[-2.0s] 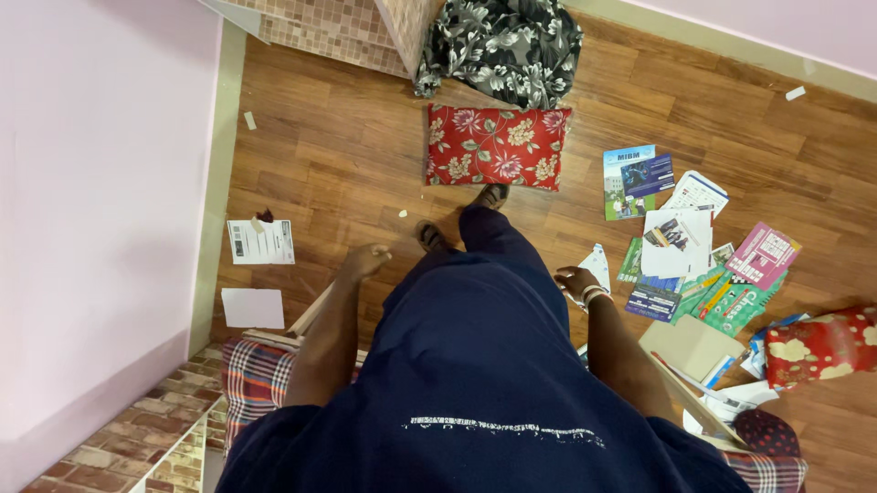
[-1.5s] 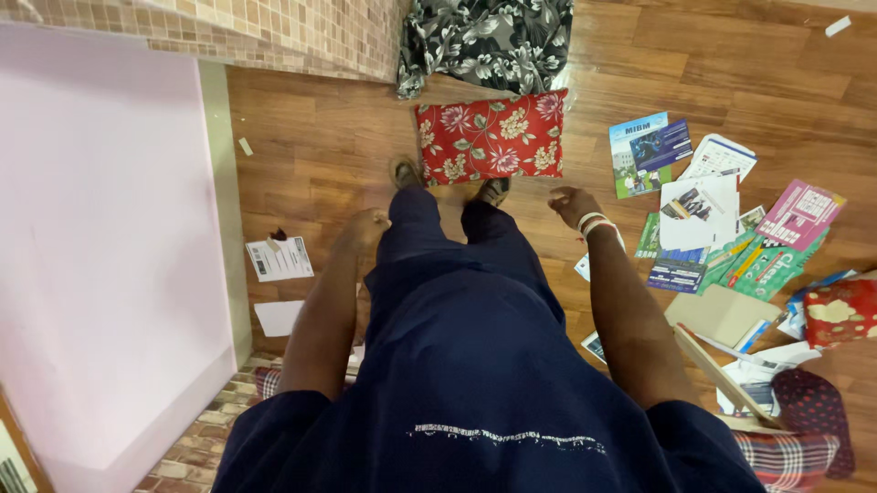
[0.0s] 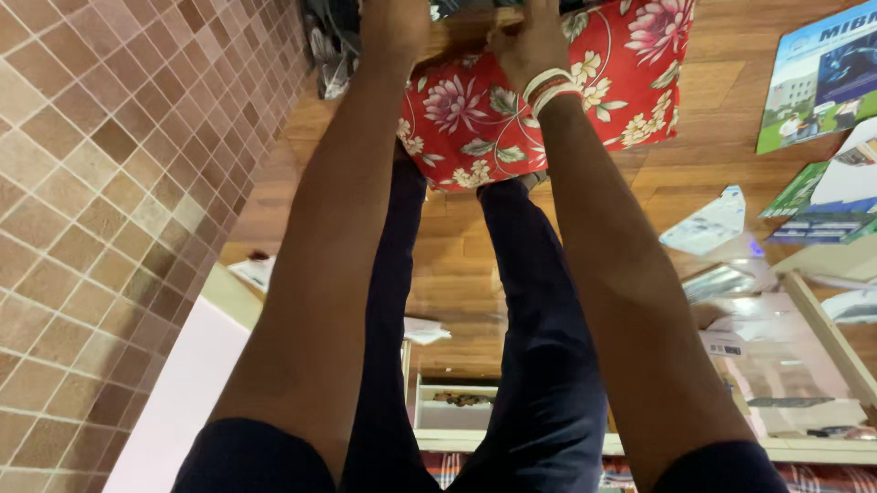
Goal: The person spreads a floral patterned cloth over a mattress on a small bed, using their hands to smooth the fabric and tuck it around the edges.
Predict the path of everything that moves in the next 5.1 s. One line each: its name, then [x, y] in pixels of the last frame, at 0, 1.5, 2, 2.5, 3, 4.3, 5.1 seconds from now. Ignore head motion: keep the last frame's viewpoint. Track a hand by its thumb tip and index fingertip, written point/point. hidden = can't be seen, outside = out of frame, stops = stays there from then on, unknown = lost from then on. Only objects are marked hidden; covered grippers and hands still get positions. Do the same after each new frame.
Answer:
black and grey floral bedsheet: [397, 14] outside outside outside outside outside outside
right hand: [499, 30]/outside outside outside outside outside outside outside

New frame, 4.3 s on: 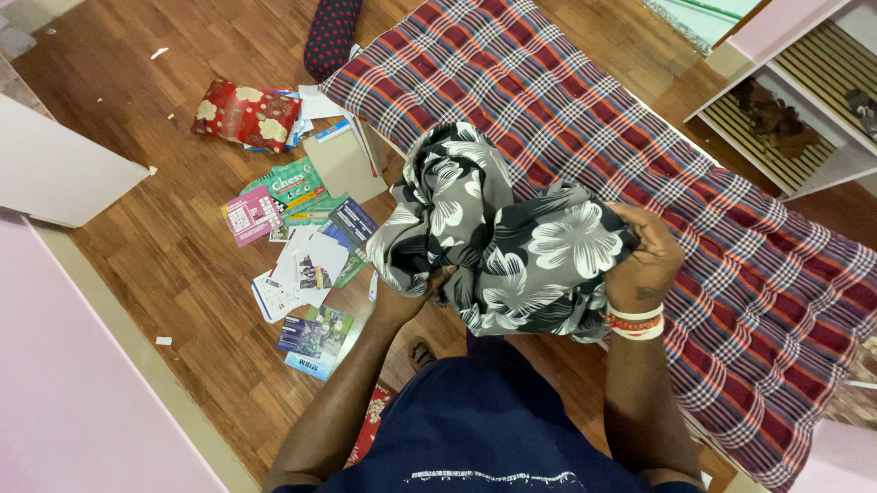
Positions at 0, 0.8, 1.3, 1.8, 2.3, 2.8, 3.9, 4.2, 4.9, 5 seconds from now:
black and grey floral bedsheet: [496, 236] [584, 84] [546, 148] [540, 126] [546, 110] [564, 65] [571, 121] [591, 107] [637, 65] [655, 61]
left hand: [451, 268]/[436, 261] [515, 90]/[498, 46] [467, 199]/[464, 186] [462, 149]/[445, 123] [471, 108]/[469, 106] [485, 48]/[472, 16] [575, 219]/[573, 217] [596, 206]/[583, 192] [660, 146]/[675, 146] [667, 123]/[681, 109]
right hand: [601, 221]/[612, 206] [665, 131]/[668, 91] [573, 213]/[570, 208] [528, 192]/[551, 171] [511, 141]/[513, 147] [542, 127]/[553, 111] [583, 239]/[584, 247] [583, 222]/[585, 224] [671, 180]/[677, 169] [732, 176]/[732, 160]

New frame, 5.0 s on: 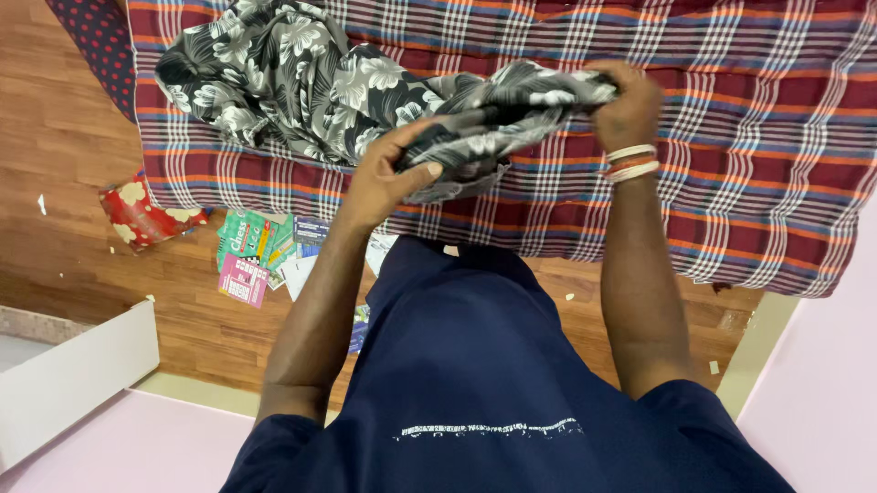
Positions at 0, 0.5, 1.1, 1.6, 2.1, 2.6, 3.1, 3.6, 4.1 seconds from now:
black and grey floral bedsheet: [359, 99] [365, 137] [360, 180] [504, 240] [546, 243] [597, 241] [559, 173] [627, 162] [669, 176]
left hand: [438, 172]/[447, 127] [444, 251]/[451, 227] [475, 370]/[512, 337] [568, 383]/[610, 350] [656, 371]/[688, 341] [767, 303]/[775, 259] [754, 283]/[783, 235] [758, 232]/[757, 208] outside
right hand: [600, 88]/[587, 67] [616, 152]/[680, 111] [522, 231]/[545, 210] [831, 294]/outside [792, 285]/[821, 248] [828, 284]/[853, 244] [718, 247]/[721, 238] [875, 214]/[863, 202] [797, 285]/[800, 237]

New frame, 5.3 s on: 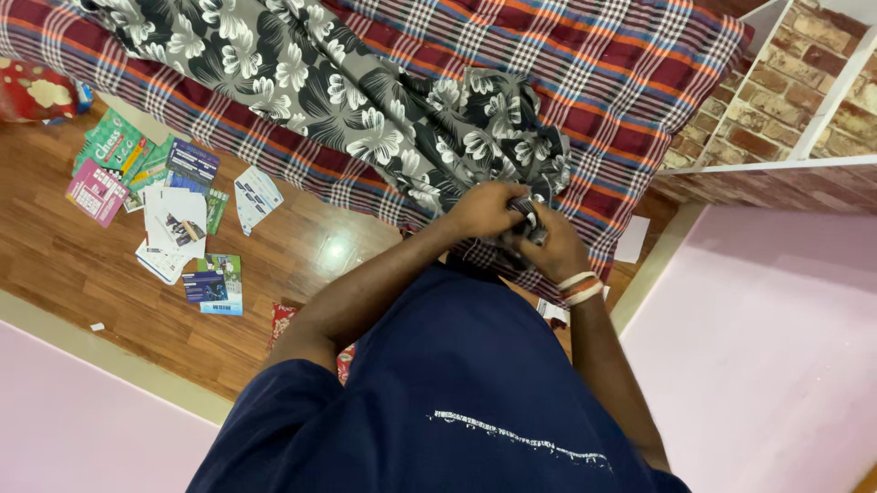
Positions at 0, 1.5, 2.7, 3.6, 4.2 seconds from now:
black and grey floral bedsheet: [363, 103] [337, 87] [292, 68] [286, 139] [234, 122]
left hand: [521, 213]/[529, 189] [476, 169]/[461, 175] [420, 195]/[435, 176] [352, 235]/[371, 218] [241, 185]/[247, 178]
right hand: [512, 251]/[530, 207] [512, 179]/[513, 168] [519, 211]/[514, 197] [362, 247]/[369, 209] [320, 257]/[315, 241]

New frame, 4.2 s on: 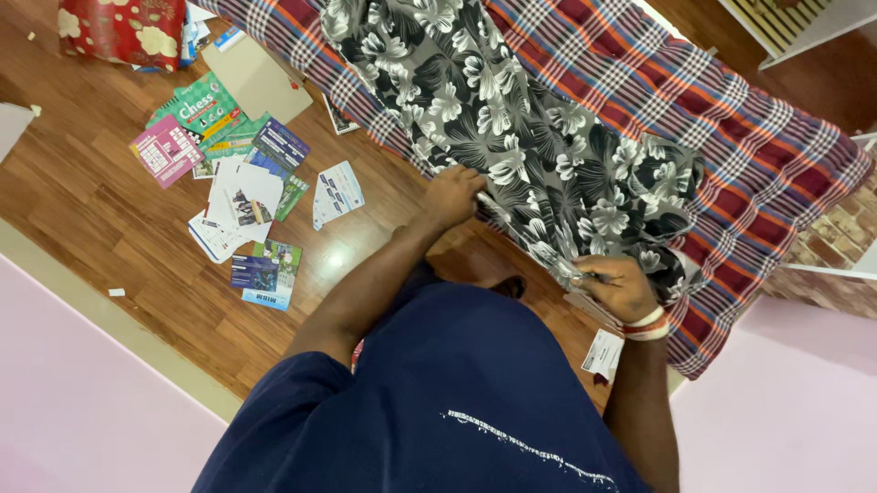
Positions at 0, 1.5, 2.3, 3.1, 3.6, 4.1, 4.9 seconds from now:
black and grey floral bedsheet: [514, 137] [507, 84] [484, 75] [422, 17] outside outside outside
left hand: [473, 194]/[481, 188] [441, 98]/[457, 79] [357, 78]/[370, 62] [296, 32]/[305, 30] [330, 52]/[347, 31] outside outside
right hand: [578, 281]/[575, 265] [571, 126]/[573, 96] [488, 136]/[497, 135] [342, 38]/[351, 41] outside outside outside

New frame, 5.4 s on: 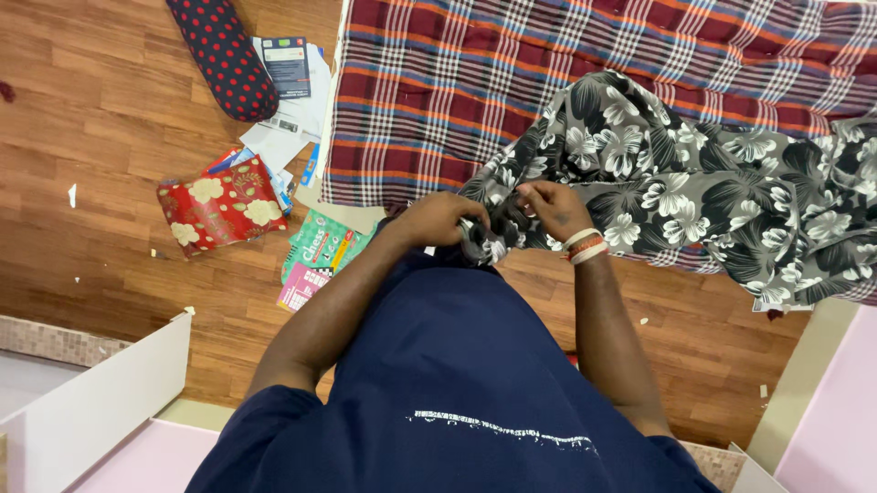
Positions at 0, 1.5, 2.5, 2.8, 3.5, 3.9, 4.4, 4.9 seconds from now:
black and grey floral bedsheet: [671, 192] [598, 152] [562, 117] [534, 132] [530, 144] [507, 109] [477, 97] [452, 90]
left hand: [458, 231]/[486, 222] [432, 130]/[442, 131] [450, 115]/[454, 120] [454, 138]/[461, 149] [371, 134]/[375, 143] [411, 60]/[414, 64] [349, 30]/[364, 46] outside/[329, 11]
right hand: [523, 190]/[519, 186] [398, 210]/[399, 214] [428, 104]/[453, 98] [363, 130]/[381, 123] [399, 117]/[409, 117] [300, 72]/[310, 65] [386, 82]/[389, 79] [331, 21]/[364, 36]

